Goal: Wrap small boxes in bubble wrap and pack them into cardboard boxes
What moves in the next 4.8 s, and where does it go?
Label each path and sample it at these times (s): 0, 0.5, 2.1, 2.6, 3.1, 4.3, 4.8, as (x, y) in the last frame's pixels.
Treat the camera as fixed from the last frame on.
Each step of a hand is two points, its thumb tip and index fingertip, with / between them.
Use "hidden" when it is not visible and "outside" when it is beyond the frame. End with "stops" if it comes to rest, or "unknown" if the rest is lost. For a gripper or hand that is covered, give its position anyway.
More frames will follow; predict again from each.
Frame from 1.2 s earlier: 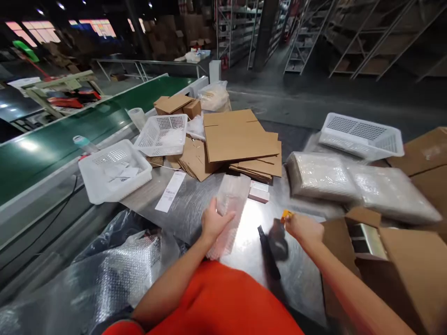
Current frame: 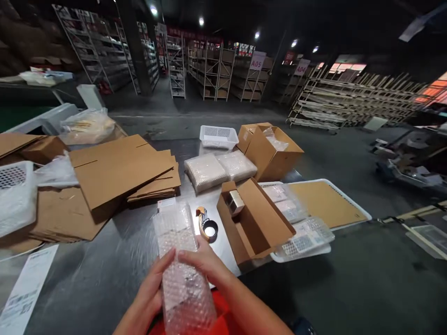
bubble-wrapped package: (183, 265) (324, 195) hidden (275, 191) (275, 191) (275, 191) hidden
long white product box: hidden hidden hidden (230, 215) (234, 202) (235, 203) (185, 229)
left hand: (180, 249)/(183, 244) (231, 243)/(230, 241) unknown
right hand: (186, 251)/(189, 236) (315, 188)/(313, 188) unknown

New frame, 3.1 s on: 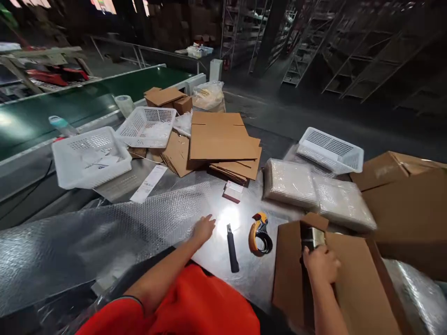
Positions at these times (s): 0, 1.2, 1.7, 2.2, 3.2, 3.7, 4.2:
bubble wrap roll with loose strip: (119, 237) (123, 233) (79, 243) (52, 241) (72, 233) stops
long white product box: (312, 244) (312, 245) (241, 224) (184, 207) (181, 215) stops
small white and red box: (232, 195) (232, 195) (232, 195) (232, 195) (231, 192) (230, 195) (184, 215)
left hand: (214, 226)/(218, 222) (183, 229)/(188, 220) (180, 228)/(182, 212) (172, 225)/(173, 209) (183, 213)/(181, 212) (180, 213)/(177, 212) (181, 213)/(177, 212)

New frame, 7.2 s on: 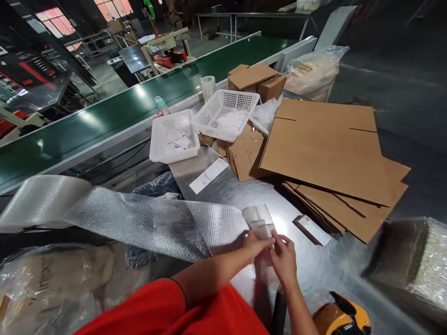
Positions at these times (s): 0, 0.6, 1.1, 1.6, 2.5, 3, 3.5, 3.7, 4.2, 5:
bubble wrap roll with loose strip: (147, 223) (148, 223) (154, 226) (142, 224) (129, 220) (135, 211) (134, 213) (137, 213) (145, 215) (135, 217)
bubble-wrapped box bundle: (261, 233) (268, 242) (265, 240) (251, 239) (221, 231) (246, 238) (243, 239) (245, 239) (244, 236) (244, 240)
right hand: (267, 245)/(267, 234) (270, 251)/(280, 236) (264, 256)/(275, 239) (244, 248)/(258, 242) (211, 245)/(211, 231) (238, 245)/(252, 232) (236, 245)/(248, 234) (235, 245)/(248, 235) (233, 245)/(246, 235) (237, 245)/(246, 230)

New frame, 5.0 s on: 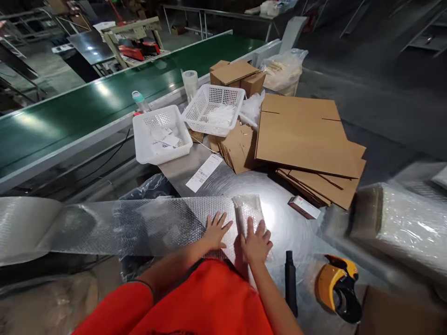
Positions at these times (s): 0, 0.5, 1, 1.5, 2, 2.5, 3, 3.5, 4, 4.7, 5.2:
yellow tape dispenser: (338, 288) (338, 288) (338, 288) (338, 288) (338, 288) (338, 288) (338, 288) (338, 288) (338, 288) (302, 252) (257, 222)
black utility knife: (291, 283) (291, 283) (291, 273) (233, 216) (229, 211) (291, 298) (315, 300) stops
bubble-wrapped box bundle: (249, 228) (251, 222) (254, 227) (254, 227) (254, 227) (254, 227) (252, 226) (247, 226) (243, 221) (247, 223) (241, 217)
left hand: (226, 239)/(231, 217) (233, 245)/(237, 226) (228, 233)/(234, 212) (220, 225)/(227, 203) (219, 225)/(226, 201) (218, 225)/(224, 202) (211, 227)/(214, 218) unknown
right hand: (244, 233)/(250, 218) (244, 238)/(254, 220) (294, 288)/(297, 286) (233, 225)/(233, 223) (231, 225)/(231, 221) outside/(297, 314) (268, 248)/(267, 237) (264, 242)/(263, 226) unknown

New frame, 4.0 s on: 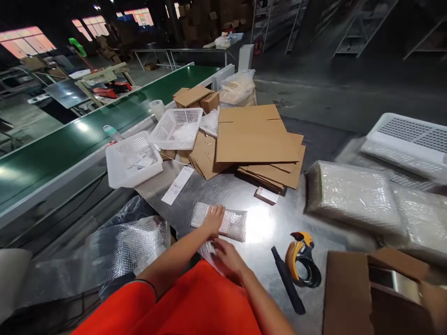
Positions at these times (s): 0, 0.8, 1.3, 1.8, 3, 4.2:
yellow tape dispenser: (302, 260) (260, 233) (224, 217) (220, 219) (220, 216) (220, 209)
bubble-wrapped box bundle: (220, 221) (222, 222) (217, 218) (220, 218) (227, 201) (218, 199)
left hand: (220, 233)/(226, 209) (215, 230)/(224, 214) (212, 230)/(219, 221) (213, 223)/(216, 205) (217, 191)/(222, 184) (211, 197)/(212, 194)

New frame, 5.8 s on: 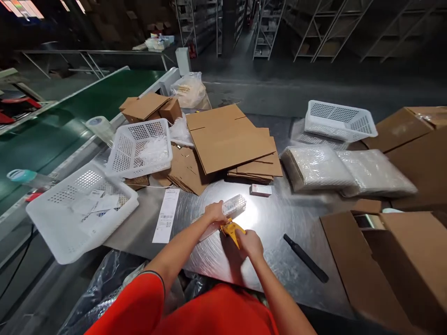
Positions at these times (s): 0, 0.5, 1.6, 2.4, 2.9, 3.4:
yellow tape dispenser: (233, 232) (246, 226) (301, 221) (306, 225) (309, 228) (309, 228)
bubble-wrapped box bundle: (223, 215) (226, 227) hidden (381, 299) outside outside
left hand: (226, 225)/(223, 206) (236, 222)/(224, 213) unknown
right hand: (238, 230)/(239, 240) (250, 219)/(258, 220) (303, 232)/(298, 229) (414, 292)/(374, 259) outside outside

